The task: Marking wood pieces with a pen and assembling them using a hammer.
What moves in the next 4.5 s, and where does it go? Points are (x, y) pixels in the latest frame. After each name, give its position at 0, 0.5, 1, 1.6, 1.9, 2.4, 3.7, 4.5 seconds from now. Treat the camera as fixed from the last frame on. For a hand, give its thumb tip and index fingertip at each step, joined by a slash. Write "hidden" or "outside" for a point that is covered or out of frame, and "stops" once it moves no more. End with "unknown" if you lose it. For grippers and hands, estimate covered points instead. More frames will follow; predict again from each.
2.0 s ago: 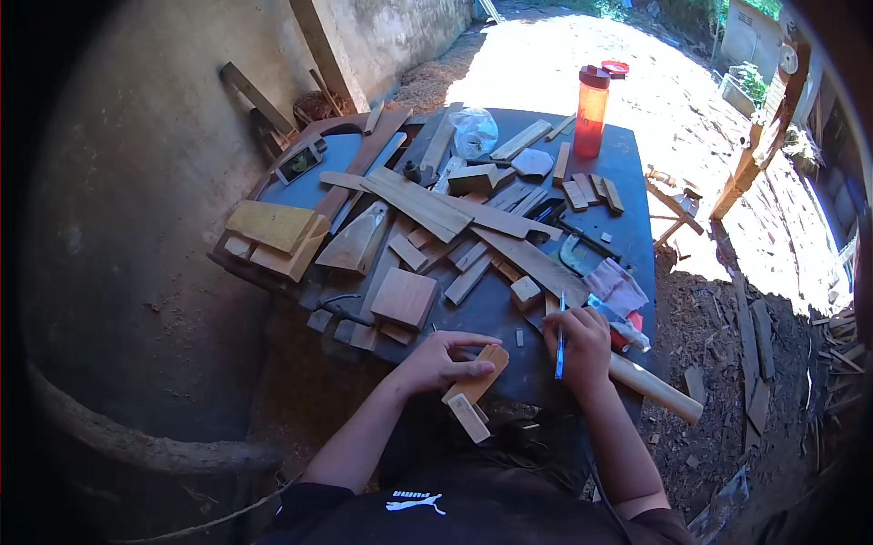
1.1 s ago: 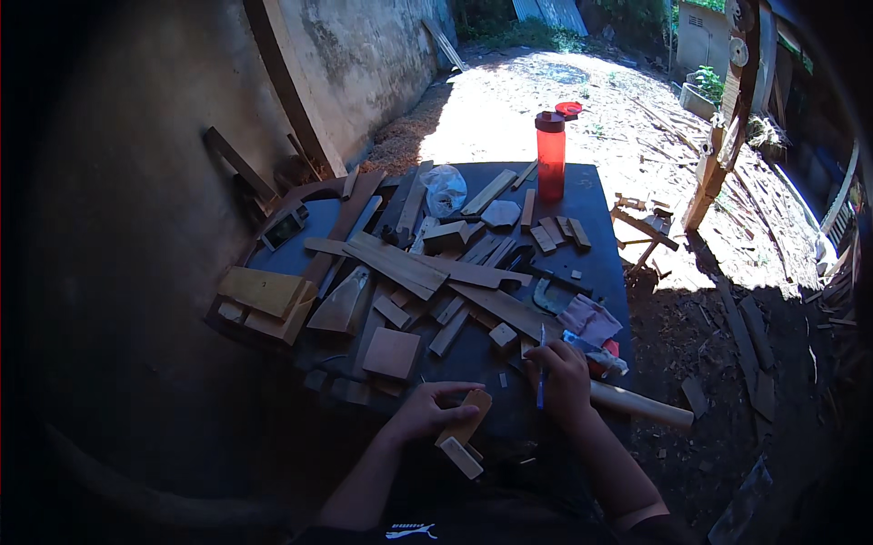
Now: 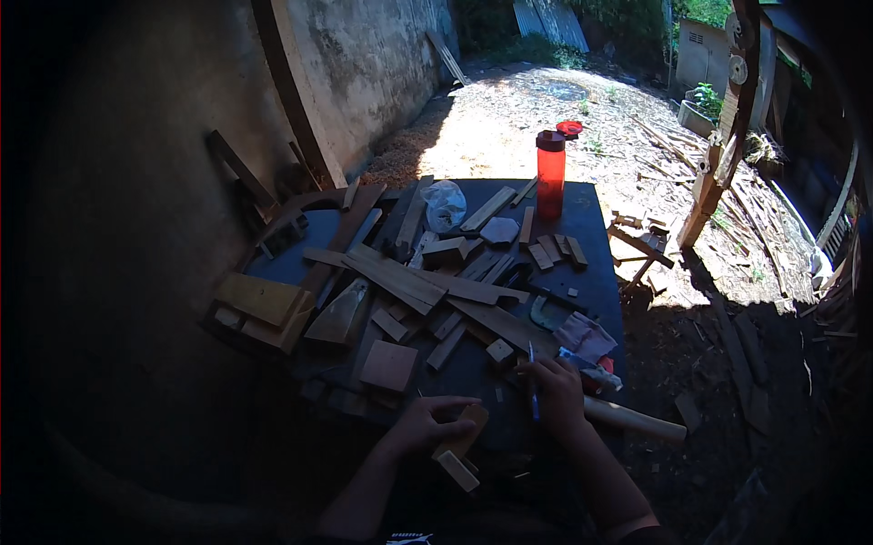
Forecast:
blue ballpoint pen: (533, 383) (540, 381) (544, 384) (547, 373) (564, 383) (560, 412) (537, 424) (540, 427)
short pale wood strip: (524, 363) (524, 363) (524, 363) (524, 363) (530, 366) (515, 411) (509, 424) (508, 429)
left hand: (473, 428)/(475, 403) (480, 426)/(480, 398) (483, 431)/(485, 402) (483, 433)/(480, 405) (478, 429)/(473, 399) (476, 427)/(478, 395) (491, 444)/(489, 407) (488, 439)/(487, 409)
right hand: (531, 381)/(523, 371) (535, 378)/(528, 370) (536, 380)/(531, 371) (522, 377)/(538, 359) (543, 382)/(554, 373) (537, 431)/(540, 405) (504, 442)/(511, 419) (509, 436)/(510, 419)

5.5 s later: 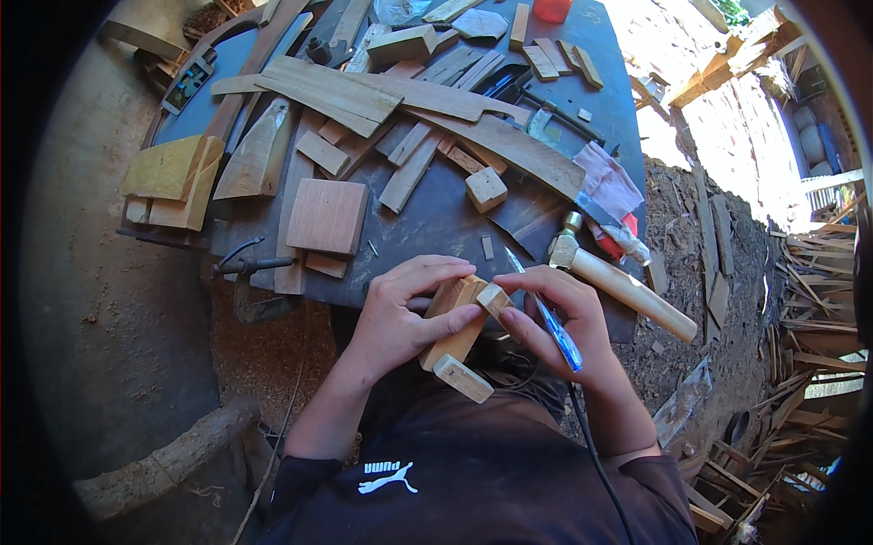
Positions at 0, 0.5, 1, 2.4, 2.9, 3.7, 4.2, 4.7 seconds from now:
wooden block with attached legs: (454, 326) (452, 325) (451, 324) (448, 321) (441, 297) (452, 292) (451, 291) (450, 320)
blue ballpoint pen: (543, 309) (585, 295) (553, 323) (570, 264) (530, 251) (521, 260) (519, 260) (578, 336)
short pale wood strip: (502, 305) (519, 293) (507, 303) (504, 297) (488, 242) (461, 229) (462, 229) (497, 293)
left hand: (477, 314)/(470, 270) (471, 310)/(466, 267) (473, 317)/(467, 269) (472, 294)/(470, 271) (439, 236)/(460, 240) (446, 225)/(460, 233) (451, 226)/(456, 242) (479, 290)/(474, 265)
right hand: (506, 316)/(503, 283) (548, 301)/(549, 288) (513, 327)/(521, 320) (519, 269)/(521, 254) (521, 251)/(513, 235) (477, 248)/(494, 257) (477, 251)/(491, 255) (513, 316)/(553, 328)

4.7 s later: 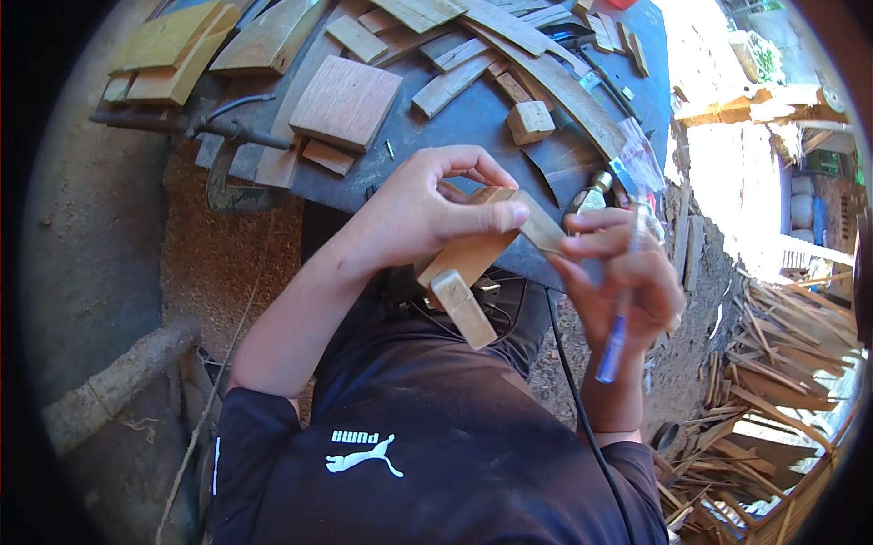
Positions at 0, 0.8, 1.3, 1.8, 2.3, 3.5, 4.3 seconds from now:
wooden block with attached legs: (471, 248) (446, 126) (463, 145) (472, 157) (509, 174) (545, 184) (544, 180)
blue ballpoint pen: (625, 289) (548, 198) (598, 224) (582, 228) (590, 242) (581, 256) (583, 255)
short pale wood strip: (542, 226) (507, 176) (521, 192) (534, 207) (552, 220) (562, 222) (560, 224)
left hand: (520, 218)/(505, 194) (456, 196)/(459, 44) (467, 204)/(482, 82) (474, 219)/(509, 163) (508, 224)/(548, 187) (544, 226)/(604, 148) (540, 228)/(596, 146)
right hand: (556, 254)/(600, 275) (547, 197)/(549, 189) (540, 222)/(575, 206) (535, 231)/(547, 204) (542, 240)/(559, 213) (555, 235)/(570, 212) (549, 238)/(563, 211)

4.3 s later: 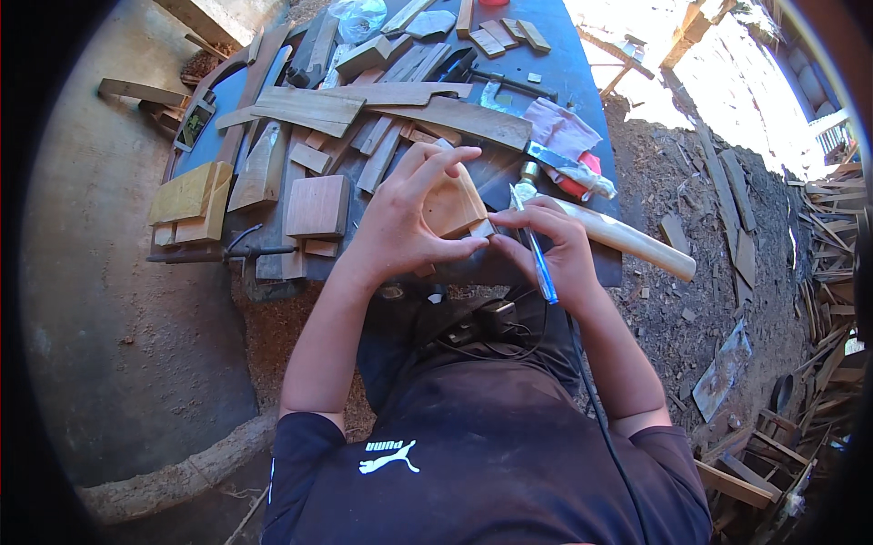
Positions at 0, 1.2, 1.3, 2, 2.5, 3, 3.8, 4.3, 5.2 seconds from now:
wooden block with attached legs: (452, 202) (392, 190) (392, 190) (383, 190) (381, 191) (407, 217) (394, 237) (402, 239) (403, 181)
blue ballpoint pen: (533, 245) (498, 203) (498, 203) (485, 242) (483, 244) (542, 217) (528, 237) (539, 232) (561, 235)
short pale wood strip: (483, 229) (450, 205) (451, 205) (458, 234) (460, 238) (447, 224) stops
left hand: (475, 240)/(477, 152) (413, 212)/(417, 138) (413, 212)/(417, 137) (392, 203)/(402, 145) (388, 199)/(399, 153) (409, 259)/(431, 159) (422, 255)/(437, 168) (414, 311)/(445, 183) (422, 231)/(413, 165)
right hand: (495, 244)/(494, 217) (453, 199)/(450, 183) (453, 200)/(450, 183) (464, 247)/(459, 228) (467, 250)/(461, 230) (481, 224)/(455, 205) (472, 247)/(463, 208) (473, 265)/(479, 220) (506, 218)/(486, 180)

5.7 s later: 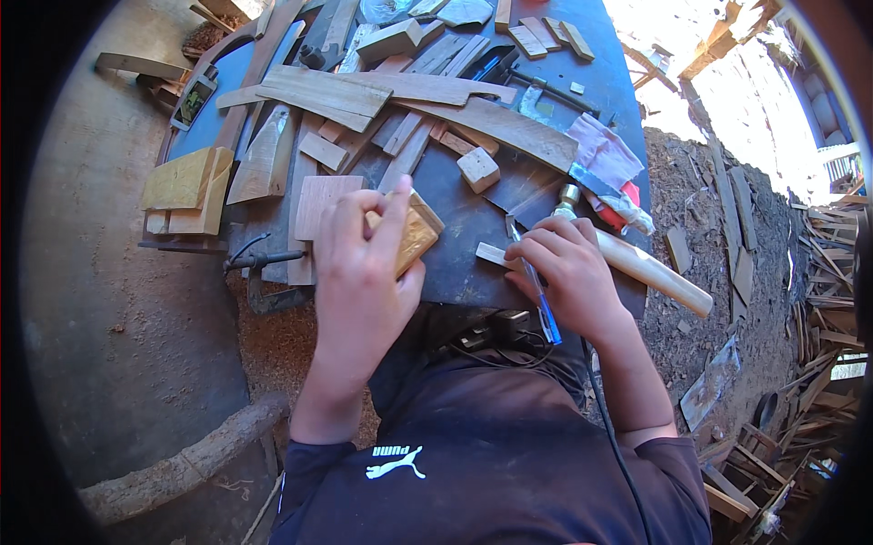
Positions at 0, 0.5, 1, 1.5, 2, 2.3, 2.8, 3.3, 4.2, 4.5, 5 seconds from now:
wooden block with attached legs: (406, 232) (419, 219) stops
blue ballpoint pen: (533, 281) (538, 288) (549, 260) (531, 254) (571, 244) (605, 273) (592, 285) (584, 300) (601, 282) (597, 280) (584, 294)
small strip of brad nails: (510, 228) (510, 228) (510, 228) (496, 231) (508, 222) (528, 247) (531, 251) (539, 257) (532, 246) (537, 248) (531, 253)
left hand: (405, 256)/(406, 179) (443, 257)/(466, 209) (475, 263)/(476, 221) (476, 272)/(480, 255) (475, 279)/(479, 265) (510, 268)/(512, 255) (521, 275)/(514, 259) (529, 271)/(518, 260) (528, 255)/(519, 225) (534, 259)/(526, 208) (527, 265)/(524, 221)
right hand: (515, 279)/(519, 260) (514, 280)/(524, 268) (523, 247)/(529, 233) (513, 237)/(516, 226) (516, 236)/(539, 219) (532, 261)/(571, 241) (537, 264)/(572, 250) (537, 268)/(564, 255) (541, 246)/(580, 241) (542, 249)/(580, 243) (535, 256)/(571, 255)

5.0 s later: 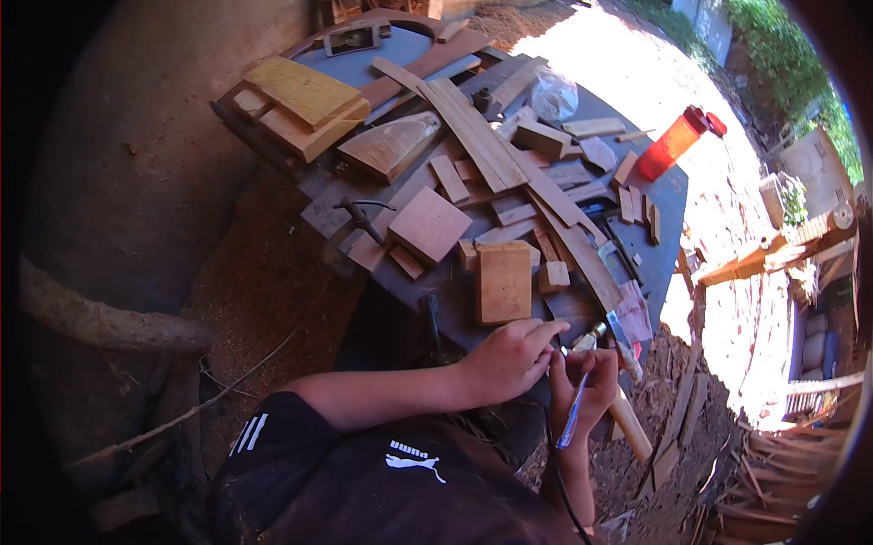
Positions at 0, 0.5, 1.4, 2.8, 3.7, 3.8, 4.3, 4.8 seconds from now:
blue ballpoint pen: (577, 398) (554, 402) (568, 399) (607, 387) (602, 400) (600, 402) (611, 395) (606, 399)
small strip of brad nails: (562, 350) (550, 343) (551, 347) (570, 294) stops
single thin brad nail: hidden hidden hidden (553, 353) (552, 382) (552, 382) (547, 361) (550, 376)
left hand: (547, 359)/(565, 326) (534, 352)/(549, 326) (541, 356)/(551, 339) (542, 364)/(542, 360) (544, 392)/(535, 407) (544, 391)/(535, 404) (535, 370)/(533, 371) (535, 383)/(532, 388)
right hand: (554, 355)/(582, 366) (549, 350)/(564, 360) (549, 351)/(570, 367) (560, 361)/(593, 359) (555, 383)/(592, 374) (553, 383)/(590, 376) (578, 364)/(597, 366) (564, 375)/(593, 373)

